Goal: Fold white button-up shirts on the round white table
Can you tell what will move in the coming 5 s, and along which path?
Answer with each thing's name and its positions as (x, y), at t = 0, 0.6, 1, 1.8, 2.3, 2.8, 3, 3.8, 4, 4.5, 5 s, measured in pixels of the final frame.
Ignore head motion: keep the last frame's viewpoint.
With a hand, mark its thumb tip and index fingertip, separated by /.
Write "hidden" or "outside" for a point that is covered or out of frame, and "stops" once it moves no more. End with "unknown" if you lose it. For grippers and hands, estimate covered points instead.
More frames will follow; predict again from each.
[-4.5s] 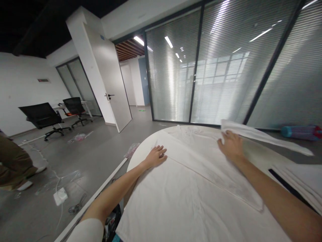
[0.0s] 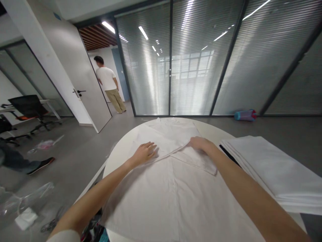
white button-up shirt: (172, 171) (169, 169) (170, 171) (169, 165) stops
left hand: (156, 152)/(158, 147) (153, 162)/(155, 150) (152, 162)/(154, 152) (160, 120)/(158, 120) (161, 118)/(161, 118) (162, 125)/(161, 126) (170, 124)/(171, 122) (172, 127)/(168, 123) (177, 126)/(172, 122) (169, 128)/(163, 123) (178, 130)/(178, 125)
right hand: (190, 144)/(191, 142) (183, 131)/(188, 128) (184, 132)/(189, 129) (182, 149)/(181, 148) stops

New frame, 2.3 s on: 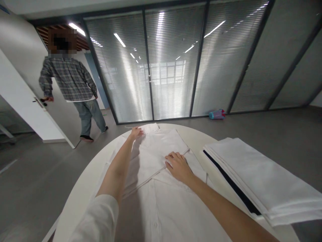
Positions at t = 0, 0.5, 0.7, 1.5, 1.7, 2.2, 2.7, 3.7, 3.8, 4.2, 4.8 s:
white button-up shirt: (155, 180) (154, 184) (153, 184) (153, 183) (153, 182) (154, 184) (153, 183) (155, 200) (155, 198) (154, 200) (153, 204)
left hand: (142, 126)/(142, 127) (144, 135)/(143, 136) (152, 133)/(153, 130) (155, 135)/(150, 131) (159, 134)/(155, 129) (151, 137)/(145, 132) (161, 138)/(161, 132) (129, 196)/(131, 179) (127, 196)/(128, 179) (171, 220)/(177, 214) outside
right hand: (166, 162)/(165, 159) (166, 163)/(165, 160) (166, 162)/(165, 160) (167, 162)/(166, 159) (167, 162)/(166, 159) (167, 162)/(166, 159) (167, 162)/(166, 159) (169, 160)/(168, 160) (174, 155)/(172, 152) (183, 148)/(183, 145) (179, 140)/(180, 137)

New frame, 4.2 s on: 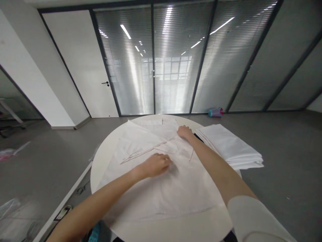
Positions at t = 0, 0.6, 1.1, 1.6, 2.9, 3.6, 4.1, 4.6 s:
white button-up shirt: (155, 163) (155, 164) (152, 161) (150, 159) (148, 162) (147, 159) stops
left hand: (167, 167)/(171, 165) (217, 187)/(217, 187) (176, 176)/(175, 177) (169, 182)/(169, 183) (160, 196)/(158, 198) (176, 190)/(180, 167) (177, 197)/(182, 172) (177, 196)/(181, 173)
right hand: (179, 132)/(179, 130) (177, 124)/(178, 123) (178, 124)/(180, 122) (172, 118)/(173, 118) (153, 124)/(154, 123) (148, 127)/(152, 124) (148, 125)/(153, 121) (146, 124)/(152, 120)

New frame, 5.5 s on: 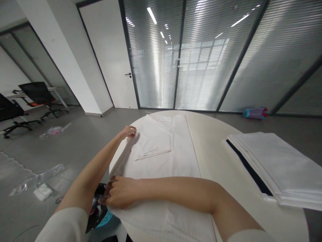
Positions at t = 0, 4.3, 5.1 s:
white button-up shirt: (162, 165) (176, 162) (176, 162)
left hand: (139, 131)/(137, 130) (177, 126)/(176, 123) (174, 124)/(172, 118)
right hand: (109, 201)/(101, 202) (168, 227)/(178, 225) (162, 215)/(171, 208)

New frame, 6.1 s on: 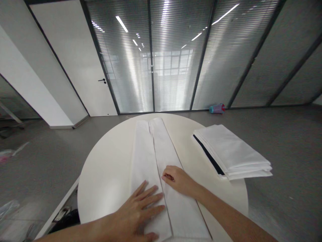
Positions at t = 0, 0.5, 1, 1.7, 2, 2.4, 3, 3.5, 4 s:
white button-up shirt: (158, 165) (157, 171) (158, 176) (156, 177) (152, 152) stops
left hand: (152, 238)/(168, 209) (139, 237)/(156, 221) (128, 222)/(146, 209) (127, 208)/(142, 201) (137, 164)/(132, 171) (136, 167)/(130, 155) (132, 160)/(131, 148) (154, 169)/(151, 151) (153, 160)/(151, 151)
right hand: (163, 177)/(166, 181) (189, 187)/(182, 190) (196, 201)/(187, 200) (188, 188)/(178, 185) (177, 162)/(176, 161) (180, 166)/(178, 159) (177, 160)/(173, 154) unknown

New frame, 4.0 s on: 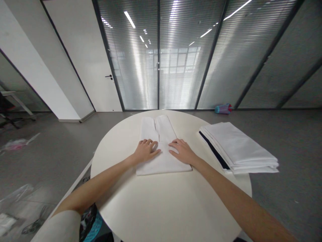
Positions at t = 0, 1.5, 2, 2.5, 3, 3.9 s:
white button-up shirt: (161, 146) (163, 149) (157, 153) (157, 154) (157, 162) (160, 152)
left hand: (160, 152)/(158, 145) (146, 144)/(146, 137) (142, 153)/(148, 152) (130, 189)/(144, 180) (132, 195)/(142, 186) (144, 143)/(147, 151)
right hand: (170, 150)/(169, 146) (177, 152)/(180, 147) (184, 193)/(174, 182) (187, 187)/(181, 187) (192, 197)/(179, 192) (181, 146)/(177, 152)

